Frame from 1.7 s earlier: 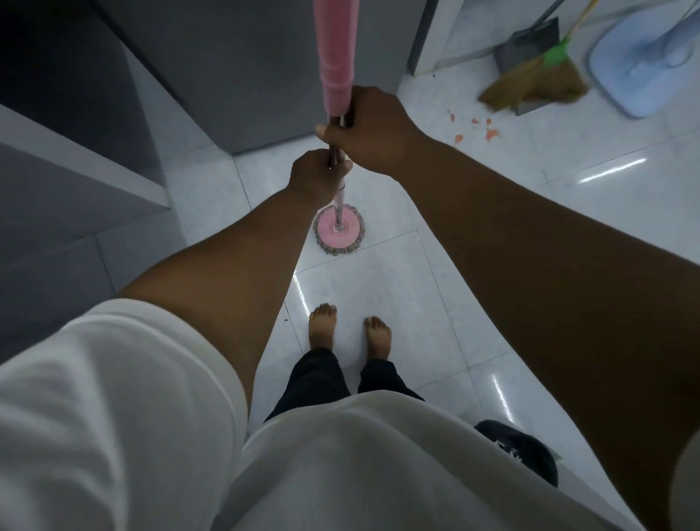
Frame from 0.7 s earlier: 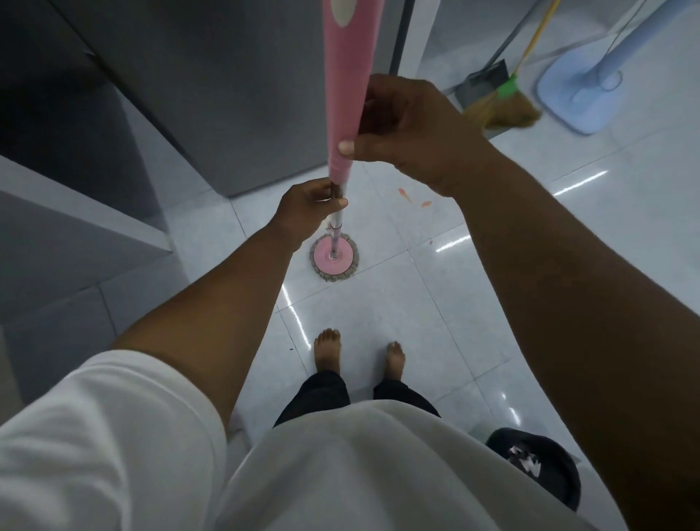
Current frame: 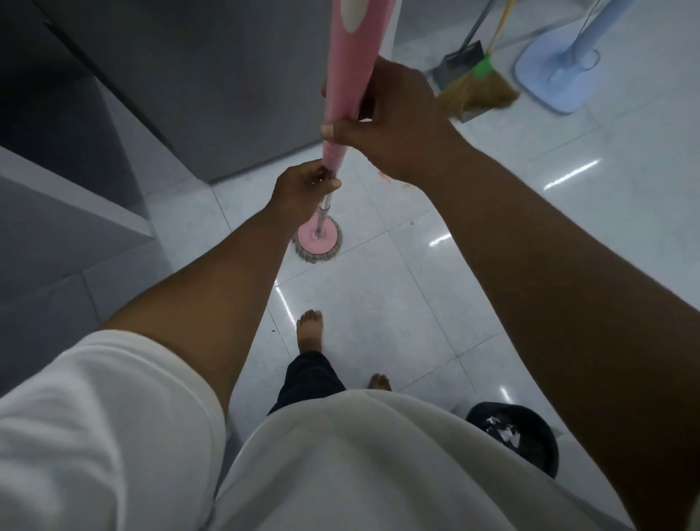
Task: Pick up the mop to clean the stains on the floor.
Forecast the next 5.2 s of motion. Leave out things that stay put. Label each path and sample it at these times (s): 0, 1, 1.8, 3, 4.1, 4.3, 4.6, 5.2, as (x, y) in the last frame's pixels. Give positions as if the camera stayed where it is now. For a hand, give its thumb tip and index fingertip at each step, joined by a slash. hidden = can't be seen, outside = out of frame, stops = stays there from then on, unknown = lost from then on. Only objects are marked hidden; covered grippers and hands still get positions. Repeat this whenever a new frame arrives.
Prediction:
pink spin mop: (331, 164) (324, 157) (378, 294) (395, 329) (395, 330) (403, 326) (418, 310) (418, 316)
left hand: (336, 187)/(336, 180) (328, 181)/(324, 178) (365, 292)/(364, 284) (378, 320)/(379, 307) (372, 286)/(381, 299) (375, 282)/(385, 298) (388, 275)/(397, 287) (389, 278)/(396, 283)
right hand: (318, 127)/(330, 86) (319, 128)/(328, 98) (392, 308)/(390, 311) (414, 364)/(411, 375) (416, 364)/(410, 375) (423, 354)/(414, 367) (451, 328)/(432, 341) (447, 336)/(433, 341)

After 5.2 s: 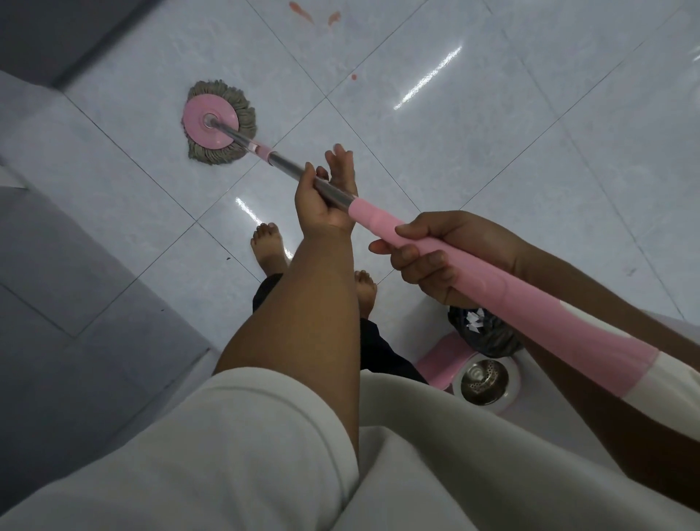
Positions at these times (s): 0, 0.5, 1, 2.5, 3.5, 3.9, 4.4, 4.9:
pink spin mop: (360, 210) (358, 219) (401, 209) (379, 116) outside (632, 74) outside outside
left hand: (315, 163)/(325, 168) (296, 182)/(321, 183) (332, 159)/(365, 170) (342, 74)/(351, 88) outside (531, 49)/(555, 61) outside outside
right hand: (399, 235)/(379, 248) (397, 246)/(374, 257) (450, 247)/(419, 250) (412, 122)/(387, 143) outside outside/(682, 92) outside outside

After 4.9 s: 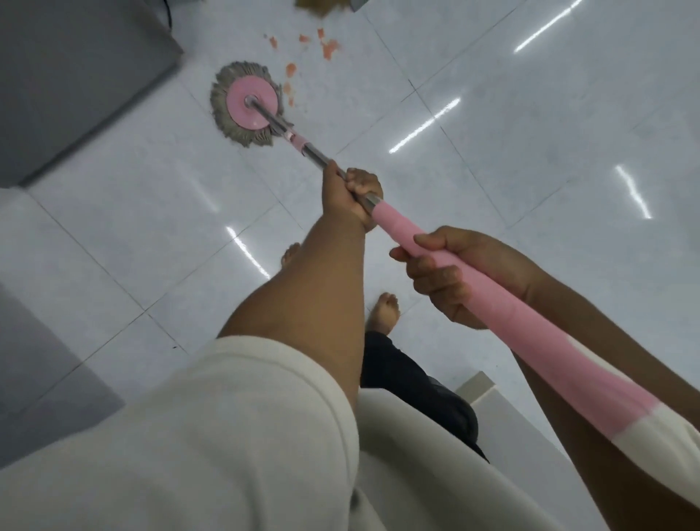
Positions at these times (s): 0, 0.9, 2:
pink spin mop: (383, 214) (343, 84) (504, 158)
left hand: (344, 159)/(352, 179) (312, 49)/(318, 65) (445, 101)/(459, 122)
right hand: (412, 245)/(396, 255) (367, 87)/(352, 105) (561, 171)/(547, 182)

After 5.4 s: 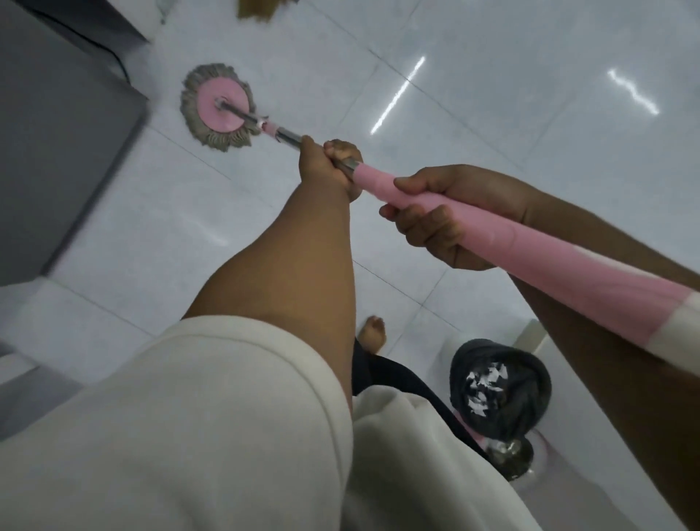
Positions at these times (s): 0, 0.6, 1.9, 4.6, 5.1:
pink spin mop: (364, 176) (498, 302) (409, 394) (456, 426) (472, 390)
left hand: (311, 129)/(324, 146) (450, 219)/(460, 248) (409, 289)/(404, 324) (468, 339)/(464, 370) (482, 320)/(474, 342)
right hand: (396, 190)/(390, 211) (552, 353)/(527, 362) (430, 479)/(402, 465) (471, 497)/(449, 489) (485, 455)/(463, 445)

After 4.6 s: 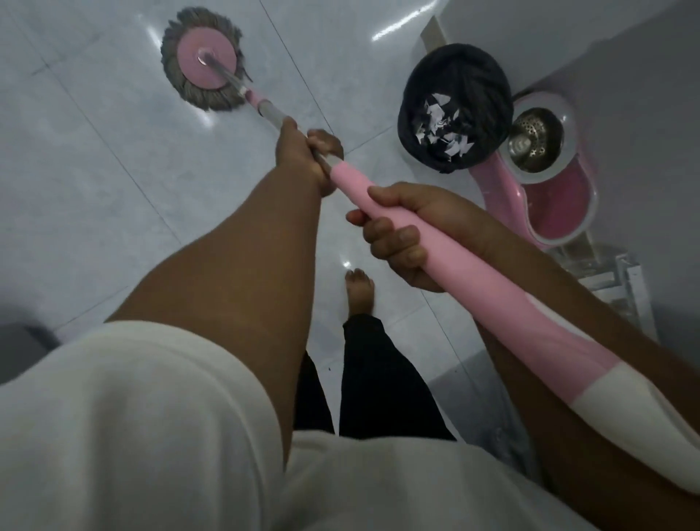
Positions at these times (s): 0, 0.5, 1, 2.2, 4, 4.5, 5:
pink spin mop: (342, 175) (322, 137) (523, 312) (402, 218) (284, 279) (102, 452) (212, 343)
left hand: (296, 114)/(309, 135) (286, 85)/(295, 108) (461, 224)/(474, 255) (348, 147)/(362, 175) (220, 278)/(244, 274) unknown
right hand: (372, 197)/(359, 218) (347, 156)/(333, 177) (595, 368)/(559, 382) (439, 249)/(424, 275) (300, 318)/(338, 314) (117, 434)/(147, 432) (208, 371)/(240, 377)

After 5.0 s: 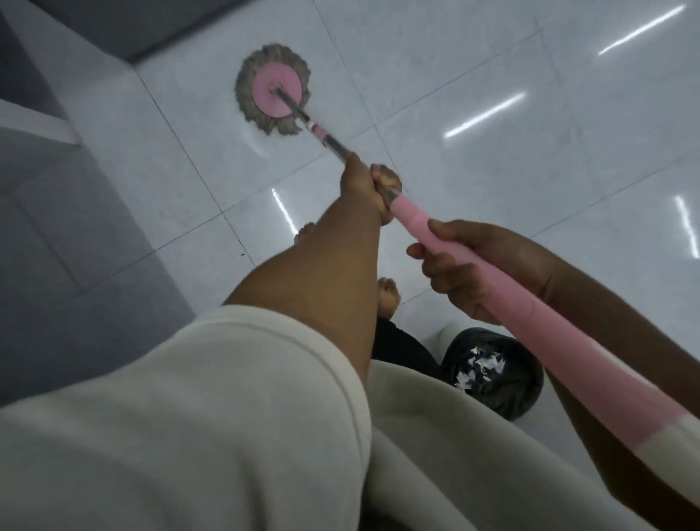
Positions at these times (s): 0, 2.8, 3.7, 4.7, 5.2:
pink spin mop: (401, 207) (242, 273) outside outside outside
left hand: (357, 153)/(372, 172) (213, 222)/(221, 241) outside outside/(0, 105) unknown
right hand: (429, 230)/(416, 254) (226, 307)/(240, 329) outside outside outside

